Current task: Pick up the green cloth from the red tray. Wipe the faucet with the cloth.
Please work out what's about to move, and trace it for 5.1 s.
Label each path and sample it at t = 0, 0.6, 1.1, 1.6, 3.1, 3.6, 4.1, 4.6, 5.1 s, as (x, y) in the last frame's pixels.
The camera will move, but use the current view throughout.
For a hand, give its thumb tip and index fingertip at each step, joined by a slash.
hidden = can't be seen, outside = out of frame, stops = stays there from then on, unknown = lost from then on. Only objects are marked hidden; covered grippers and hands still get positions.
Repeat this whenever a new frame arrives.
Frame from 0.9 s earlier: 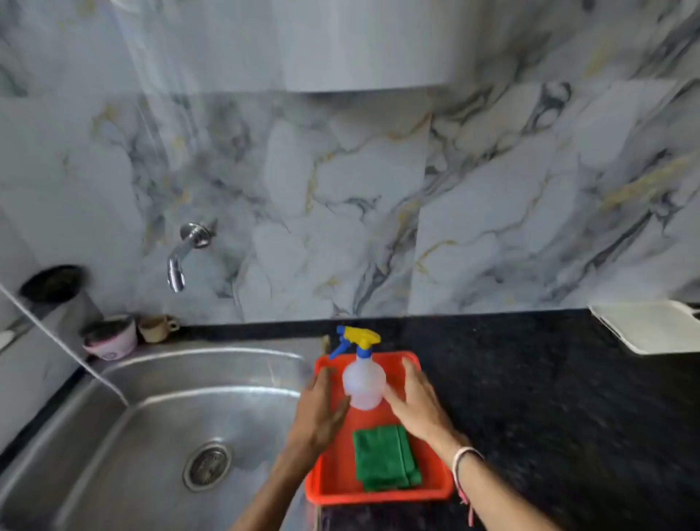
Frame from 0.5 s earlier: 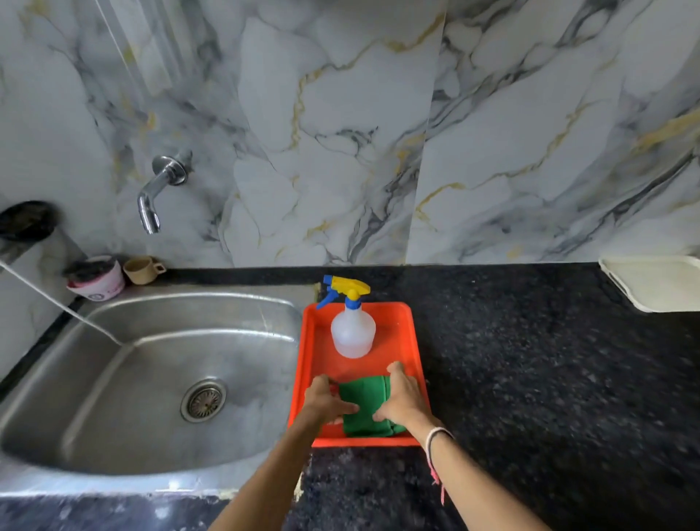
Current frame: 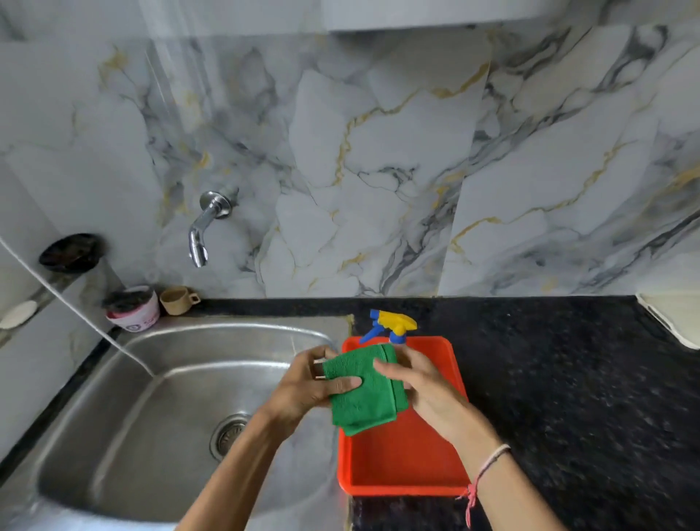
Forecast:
green cloth: (365, 389) (180, 246) (158, 192) (205, 209) (168, 204) (178, 247) (219, 250) (171, 238) (165, 188)
left hand: (359, 383)/(342, 369) (194, 235)/(194, 245) (171, 163)/(151, 130) stops
right hand: (369, 372)/(369, 354) (202, 254)/(214, 251) (205, 204)/(179, 191) (230, 224)/(225, 212) (157, 237)/(194, 204) (187, 275)/(182, 246) (250, 239)/(238, 250) (207, 223)/(194, 235) (182, 203)/(204, 189)

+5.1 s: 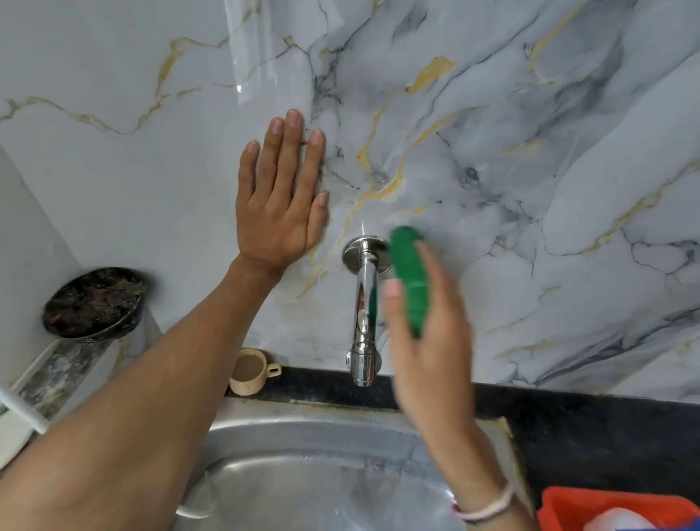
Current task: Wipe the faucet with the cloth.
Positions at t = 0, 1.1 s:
green cloth: (409, 278) (399, 491)
left hand: (316, 187)/(308, 127) (358, 315)/(333, 271)
right hand: (382, 284)/(401, 249) (410, 522)/(381, 449)

